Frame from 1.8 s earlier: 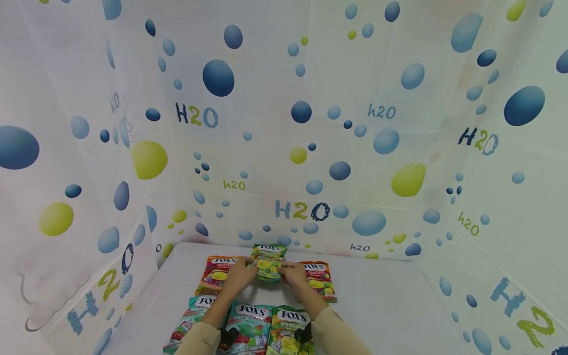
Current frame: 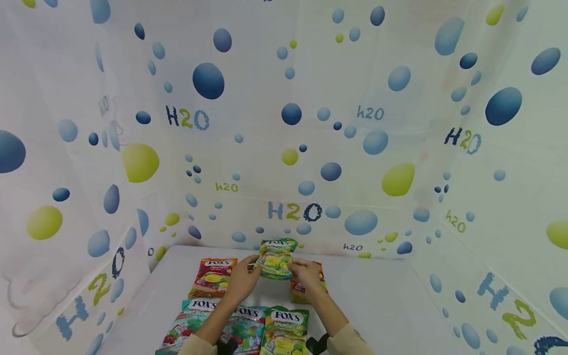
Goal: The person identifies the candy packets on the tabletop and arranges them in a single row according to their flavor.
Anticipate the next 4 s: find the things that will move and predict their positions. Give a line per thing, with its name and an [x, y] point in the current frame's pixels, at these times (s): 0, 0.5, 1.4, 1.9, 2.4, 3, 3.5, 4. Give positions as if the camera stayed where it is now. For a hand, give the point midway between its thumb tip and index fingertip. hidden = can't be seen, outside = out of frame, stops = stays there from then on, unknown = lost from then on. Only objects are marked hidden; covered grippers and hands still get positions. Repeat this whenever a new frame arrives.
green Fox's candy packet: [277, 258] [280, 259] [293, 269] [304, 277] [314, 289] [325, 305] [328, 317] [329, 329]
left hand: [253, 260] [255, 261] [269, 272] [279, 281] [288, 293] [298, 311] [302, 326] [305, 339]
right hand: [282, 261] [286, 262] [302, 272] [311, 280] [322, 293] [333, 308] [338, 321] [339, 335]

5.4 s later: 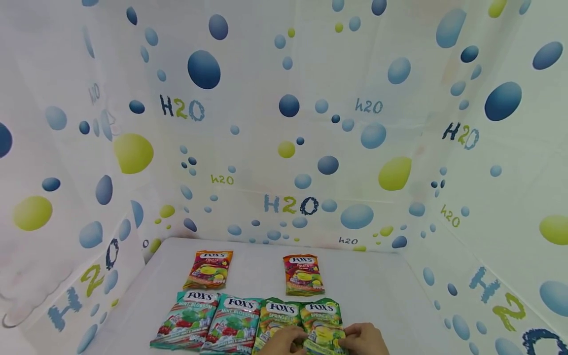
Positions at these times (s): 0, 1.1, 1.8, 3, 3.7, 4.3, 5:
red-orange Fox's Fruits candy packet: [303, 274] [303, 274] [307, 277] [308, 276] [308, 274] [311, 269] [316, 264]
left hand: [300, 345] [295, 304] [287, 288] [287, 281] [288, 279] [288, 273] [290, 268]
right hand: [333, 340] [323, 292] [315, 280] [311, 280] [309, 276] [311, 271] [315, 265]

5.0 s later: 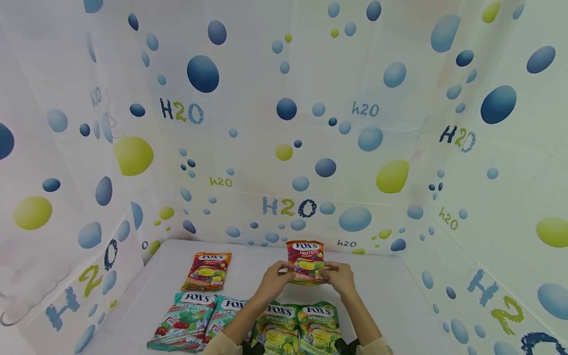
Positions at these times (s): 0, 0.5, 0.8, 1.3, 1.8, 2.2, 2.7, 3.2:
red-orange Fox's Fruits candy packet: [306, 262] [311, 262] [313, 263] [322, 268] [329, 274] [335, 281] [342, 289] [351, 299]
left hand: [288, 270] [291, 271] [294, 273] [302, 280] [309, 286] [315, 294] [321, 304] [329, 316]
right hand: [313, 267] [318, 267] [321, 268] [330, 273] [339, 279] [345, 286] [352, 294] [360, 305]

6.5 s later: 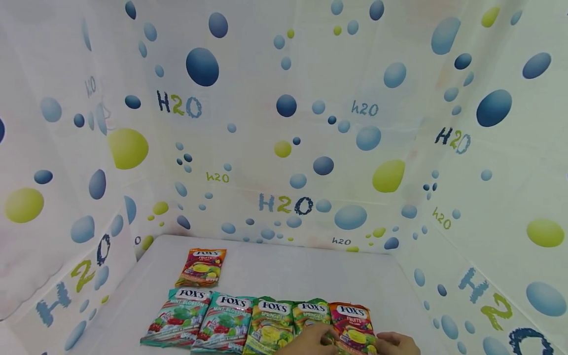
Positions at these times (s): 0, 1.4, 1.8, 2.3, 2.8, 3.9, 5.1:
left hand: [330, 343] [297, 304] [281, 291] [264, 281] [242, 279] [186, 271] [184, 272]
right hand: [369, 341] [334, 282] [318, 272] [295, 269] [260, 274] [226, 273] [209, 275]

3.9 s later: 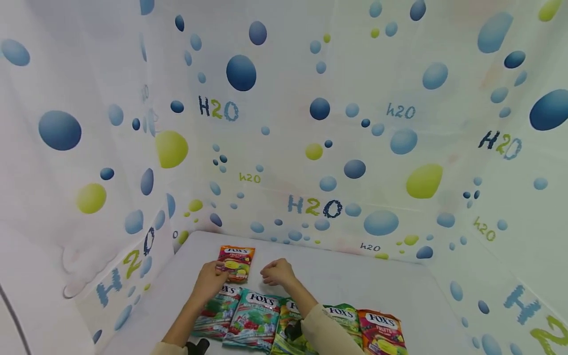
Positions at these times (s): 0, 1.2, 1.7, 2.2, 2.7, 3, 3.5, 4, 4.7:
orange-edged Fox's Fruits candy packet: [234, 264] [236, 265] [238, 263] [243, 260] [253, 258] [260, 256] [273, 257] [284, 257] [304, 264]
left hand: [219, 266] [217, 267] [218, 264] [222, 262] [231, 260] [238, 260] [252, 262] [263, 264] [282, 273]
right hand: [256, 271] [239, 271] [240, 267] [245, 263] [256, 261] [263, 260] [276, 260] [288, 260] [308, 268]

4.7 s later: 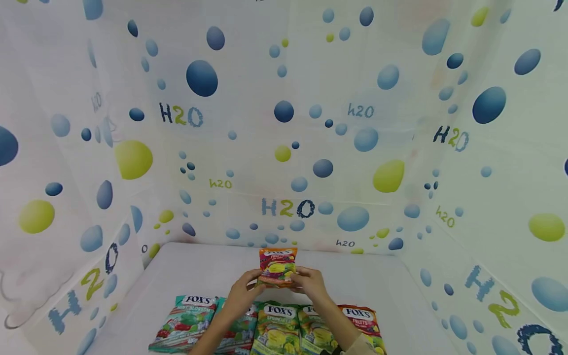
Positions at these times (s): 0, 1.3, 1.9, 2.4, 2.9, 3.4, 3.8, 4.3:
orange-edged Fox's Fruits candy packet: [278, 266] [320, 282] [336, 289] [351, 296] [366, 305] [380, 313] [393, 323] [402, 332]
left hand: [257, 277] [300, 296] [317, 307] [332, 316] [347, 324] [362, 332] [379, 345] [389, 353]
right hand: [283, 270] [329, 286] [347, 293] [363, 301] [378, 310] [392, 319] [408, 331] [418, 343]

